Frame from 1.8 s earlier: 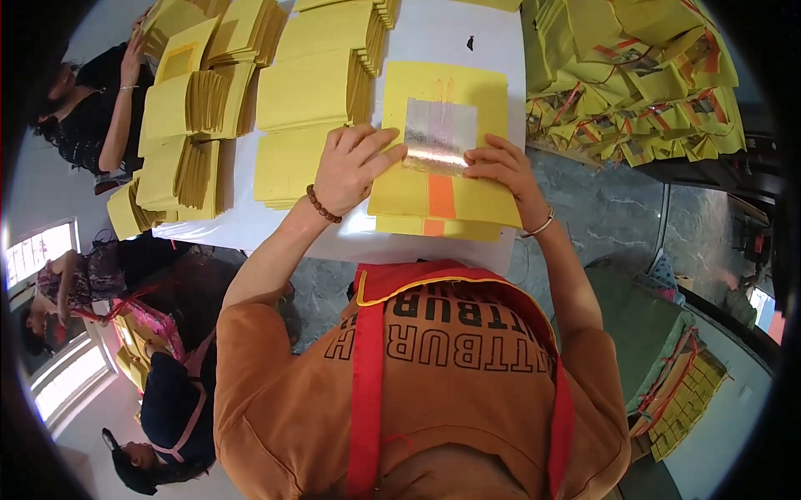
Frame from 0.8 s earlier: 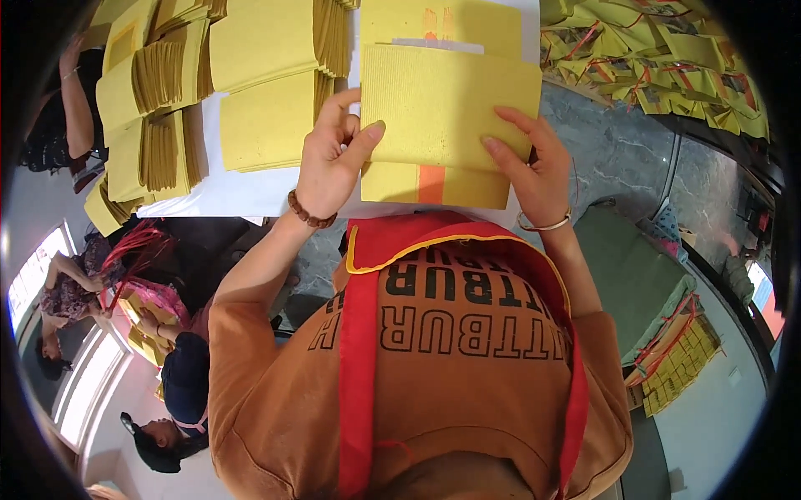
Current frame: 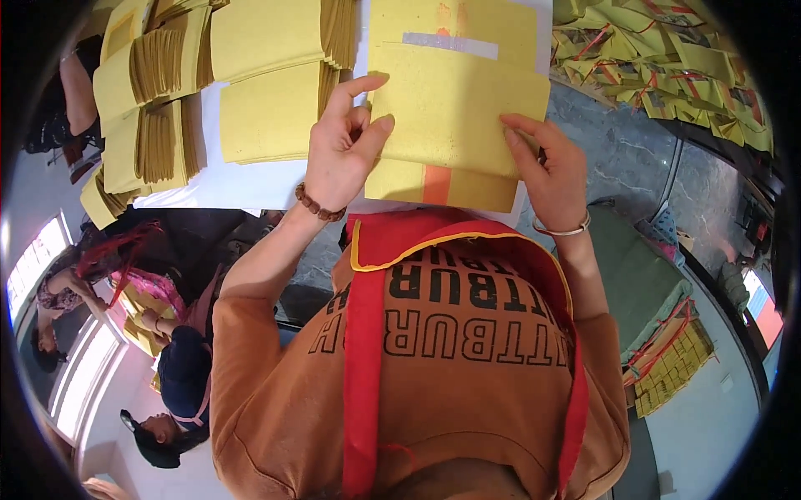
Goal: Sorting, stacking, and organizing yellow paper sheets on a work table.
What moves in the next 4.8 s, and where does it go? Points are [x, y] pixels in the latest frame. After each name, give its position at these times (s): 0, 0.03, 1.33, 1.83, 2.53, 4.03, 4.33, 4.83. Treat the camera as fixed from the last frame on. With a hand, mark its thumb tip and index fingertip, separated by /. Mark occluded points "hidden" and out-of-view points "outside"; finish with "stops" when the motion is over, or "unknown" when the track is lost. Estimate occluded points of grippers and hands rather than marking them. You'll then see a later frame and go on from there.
yellow paper sheet with silver foil patch: [456, 110] [455, 109] [473, 125] [452, 100] [461, 102] hidden hidden hidden
stack of folded yellow paper sheets: [270, 115] [270, 115] [270, 115] [270, 115] [270, 115] [294, 114] [289, 123] [285, 168]
left hand: [386, 122]/[381, 81] [386, 122]/[381, 82] [485, 162]/[487, 91] [444, 137]/[444, 54] [434, 136]/[445, 105] [261, 123]/[260, 102] [259, 138]/[246, 116] [279, 196]/[221, 142]
right hand: [513, 137]/[509, 120] [513, 137]/[509, 120] [501, 144]/[521, 102] [468, 155]/[469, 110] [613, 153]/[601, 118] [326, 114]/[357, 76] [330, 133]/[356, 87] [332, 194]/[318, 119]

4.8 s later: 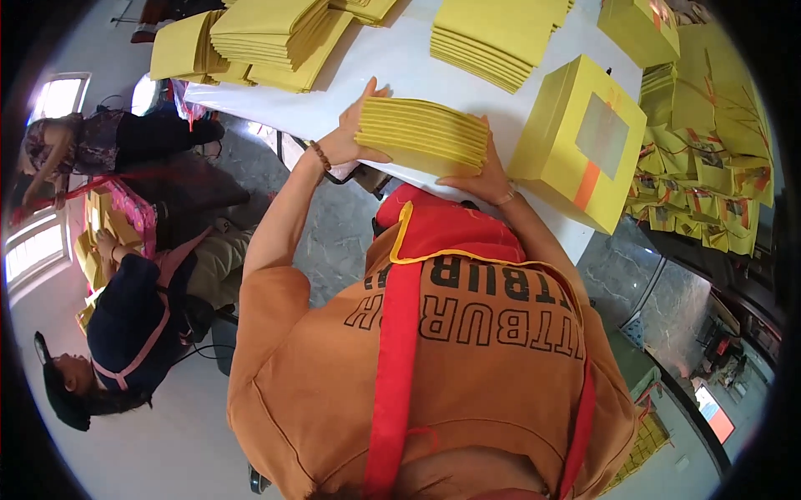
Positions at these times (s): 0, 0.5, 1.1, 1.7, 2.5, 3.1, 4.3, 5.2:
stack of folded yellow paper sheets: [422, 135] [423, 134] [470, 94] [471, 99] [457, 104] [445, 110] [453, 84] [457, 91]
left hand: [387, 160]/[368, 77] [391, 160]/[395, 116] [403, 93]/[390, 54] [421, 86]/[412, 59] [440, 85]/[404, 67] [395, 91]/[389, 83] [420, 76]/[399, 53] [465, 82]/[461, 62]
right hand: [440, 184]/[471, 114] [442, 168]/[466, 118] [494, 120]/[469, 108] [495, 124]/[469, 114] [490, 125]/[459, 118] [475, 112]/[465, 107] [472, 112]/[500, 91] [615, 212]/[613, 180]

